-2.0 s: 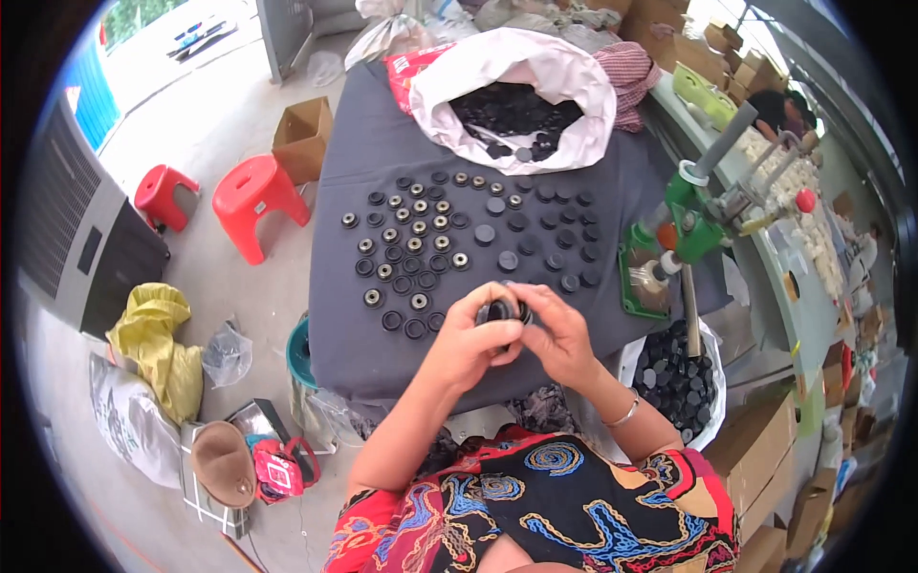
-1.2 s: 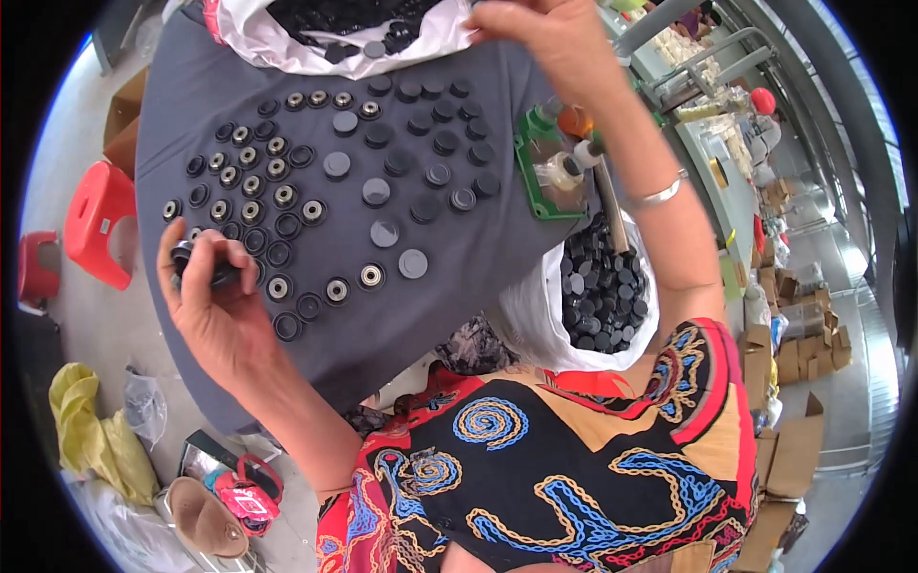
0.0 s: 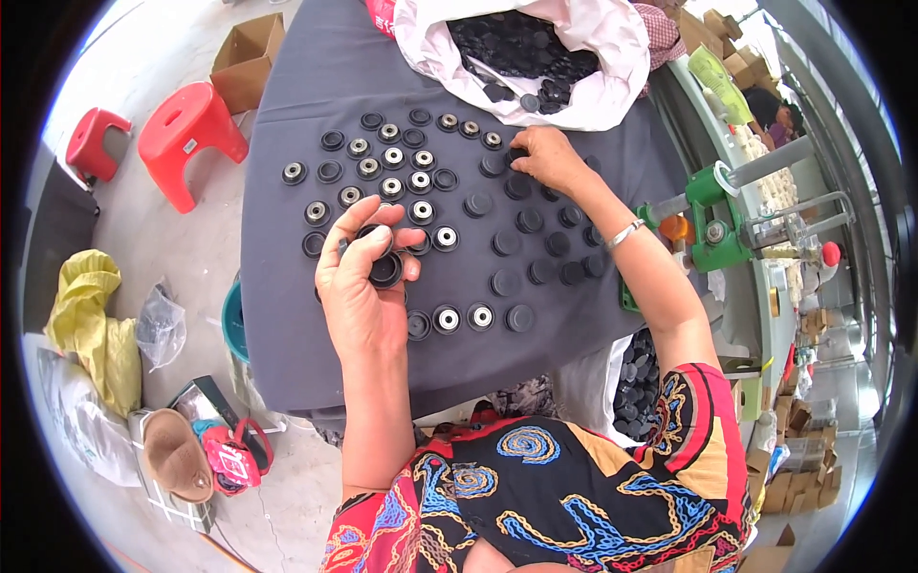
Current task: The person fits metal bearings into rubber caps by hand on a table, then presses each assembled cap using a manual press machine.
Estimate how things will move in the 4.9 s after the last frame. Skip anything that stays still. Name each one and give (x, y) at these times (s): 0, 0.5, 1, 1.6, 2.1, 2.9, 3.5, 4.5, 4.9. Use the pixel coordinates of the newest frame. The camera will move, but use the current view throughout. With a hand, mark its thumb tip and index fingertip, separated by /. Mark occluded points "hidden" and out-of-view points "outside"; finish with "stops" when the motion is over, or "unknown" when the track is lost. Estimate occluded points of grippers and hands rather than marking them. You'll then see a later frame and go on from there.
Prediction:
black rubber cap: (373, 238) (407, 254) (422, 238) (470, 230) (510, 115) (496, 129) stops
black rubber cap: hidden hidden hidden (419, 237) (375, 246) (372, 256) (392, 257) (481, 122) (476, 122)
black rubber cap: (383, 268) (414, 272) (416, 275) (426, 262) (410, 273) (402, 277) (418, 281) (401, 275) (404, 265)
left hand: (379, 228)/(373, 201) (385, 218)/(409, 204) (399, 220)/(415, 214) (424, 216)/(428, 218) (406, 216)/(403, 225) (330, 227)/(395, 214) (353, 222)/(405, 216) (355, 219)/(396, 204) (346, 226)/(391, 201)
right hand: (516, 165)/(514, 148) (432, 254)/(407, 228) (436, 231)/(410, 211) (445, 248)/(454, 231) (503, 136)/(497, 109) (498, 146)/(498, 126) (415, 267)/(384, 240) (484, 137)/(481, 115) (483, 129)/(483, 105)

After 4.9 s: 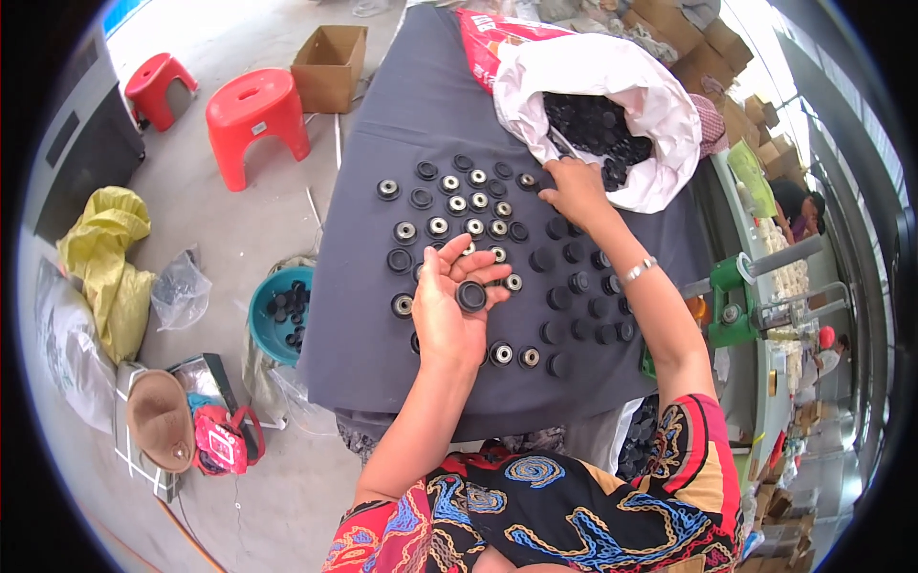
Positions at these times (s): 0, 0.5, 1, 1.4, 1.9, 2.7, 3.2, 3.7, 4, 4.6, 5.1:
black rubber cap: (470, 297) (470, 292) (477, 261) (532, 173) (526, 176) hidden hidden (502, 155) (505, 167) (527, 169) (527, 169)
left hand: (427, 251)/(469, 238) (433, 250)/(465, 235) (446, 249)/(469, 234) (427, 251)/(451, 232) (443, 254)/(458, 236) stops
right hand: (544, 192)/(548, 171) (478, 306)/(455, 280) (486, 273)/(474, 242) (531, 181)/(527, 161) (527, 183)/(526, 167) (509, 167)/(499, 165) (510, 173)/(497, 159) (497, 160)/(494, 146) (507, 169)/(498, 149) (519, 239)/(522, 217) (528, 226)/(528, 205)

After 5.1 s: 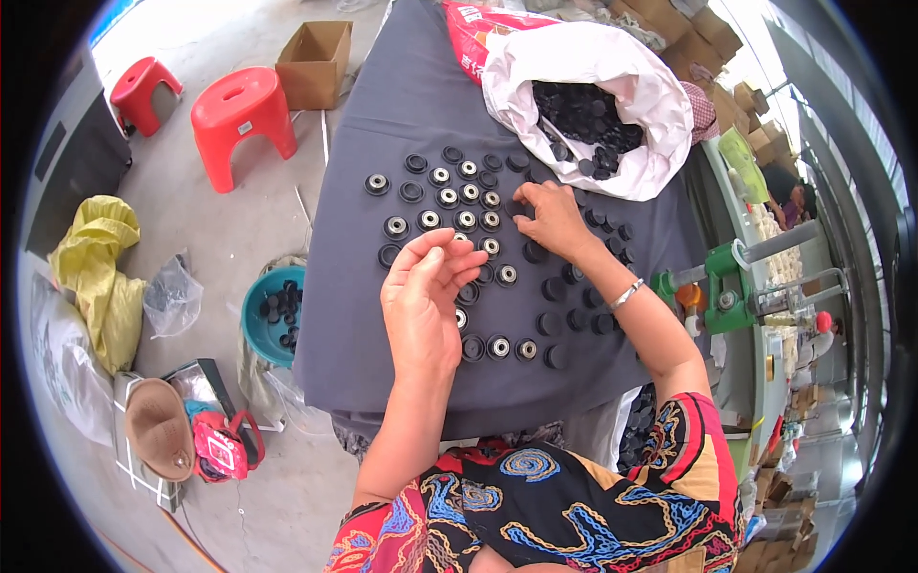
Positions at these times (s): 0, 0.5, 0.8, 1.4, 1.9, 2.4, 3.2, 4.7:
black rubber cap: (519, 209) (494, 199) (511, 193) hidden hidden hidden hidden (521, 191)
black rubber cap: (488, 180) (488, 180) (488, 180) (489, 180) (502, 190) (506, 198) (514, 208) (514, 208)
right hand: (519, 218)/(518, 198) (496, 208)/(493, 186) (508, 204)/(509, 188) (492, 187)/(492, 172) (494, 198)/(495, 181) (506, 212)/(497, 192) (508, 188)/(506, 168) (504, 254)/(501, 232)

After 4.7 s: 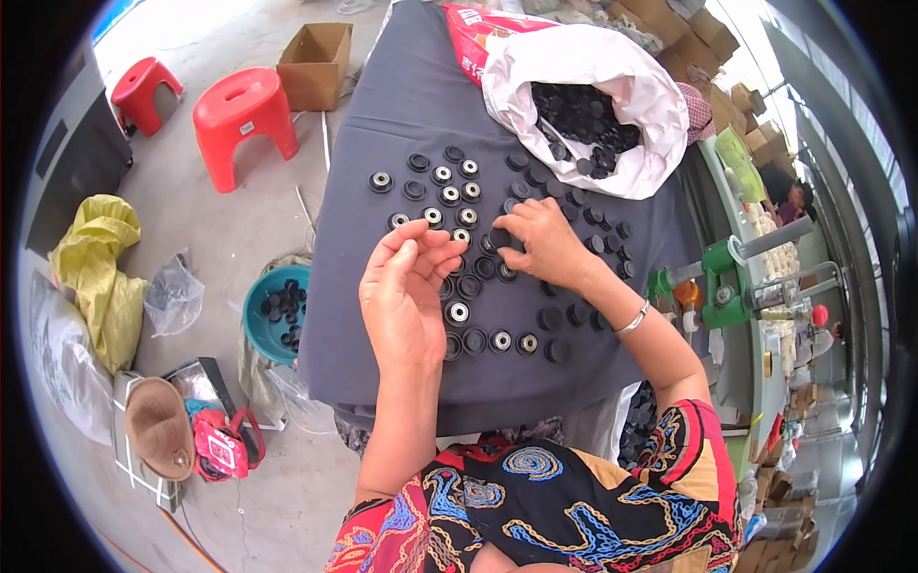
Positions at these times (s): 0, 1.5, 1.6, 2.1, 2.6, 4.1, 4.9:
black rubber cap: (499, 238) (499, 219) stops
black rubber cap: hidden (503, 275) (499, 271) (509, 261) (519, 251) (524, 288) (524, 288)
black rubber cap: (473, 341) (473, 341) (473, 341) (473, 341) (473, 341) (488, 377) (463, 308)
right hand: (505, 251)/(502, 229) (501, 275)/(492, 254) (500, 275)/(492, 259) (492, 281)/(484, 259) (517, 266)/(506, 239) (491, 382)/(483, 364) (467, 323)/(453, 297)

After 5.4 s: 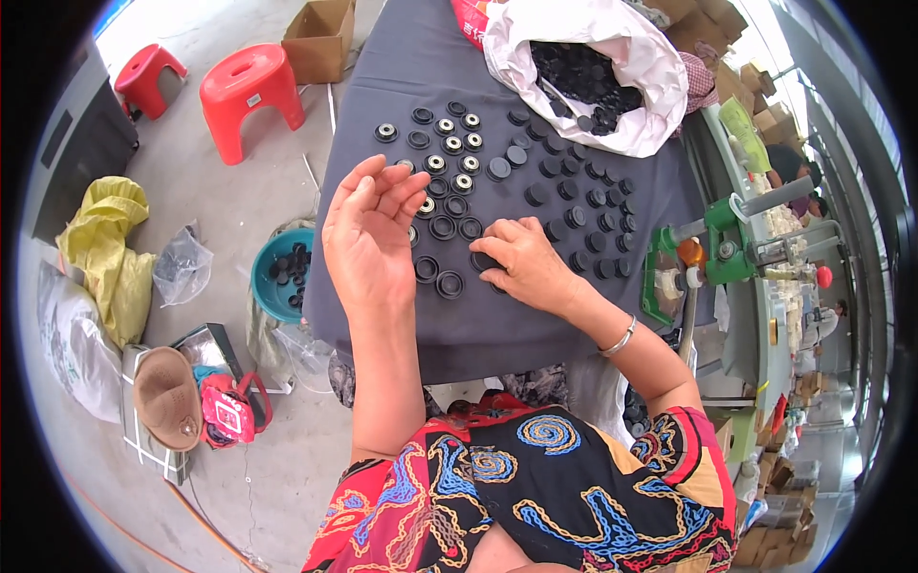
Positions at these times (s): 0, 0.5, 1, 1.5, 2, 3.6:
black rubber cap: (449, 284) (452, 292) (470, 307) (480, 315) (447, 260) (387, 240)
black rubber cap: (426, 269) (426, 269) (426, 269) (426, 269) (426, 269) (446, 282)
right hand: (491, 278)/(480, 250) (453, 312)/(457, 279) (465, 316)/(465, 290) (469, 320)/(467, 294) (455, 279)/(443, 248) (455, 293)/(444, 266)

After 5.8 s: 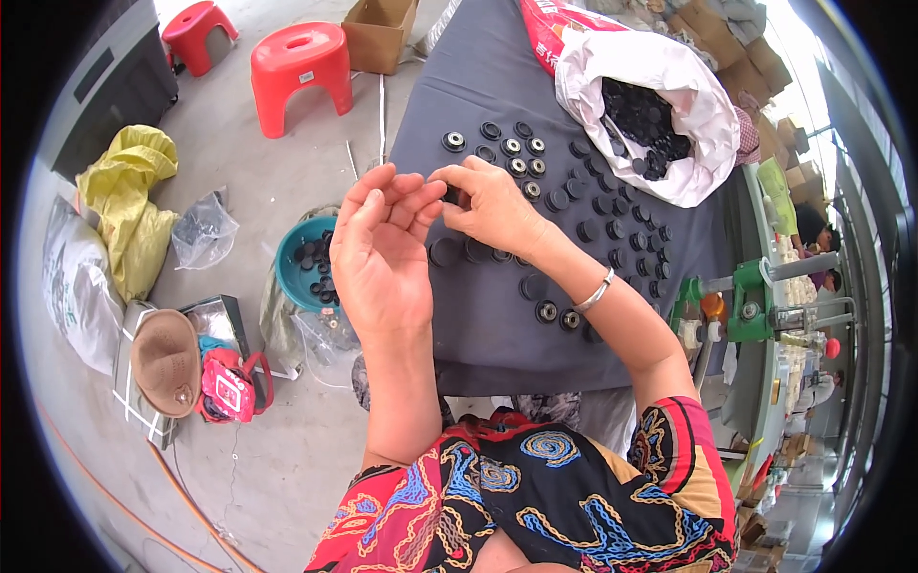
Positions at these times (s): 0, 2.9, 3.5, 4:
black rubber cap: hidden (491, 192) (463, 137) (451, 151)
right hand: (445, 208)/(451, 192) (491, 210)/(490, 191) (467, 149)/(462, 125) (454, 163)/(451, 140)

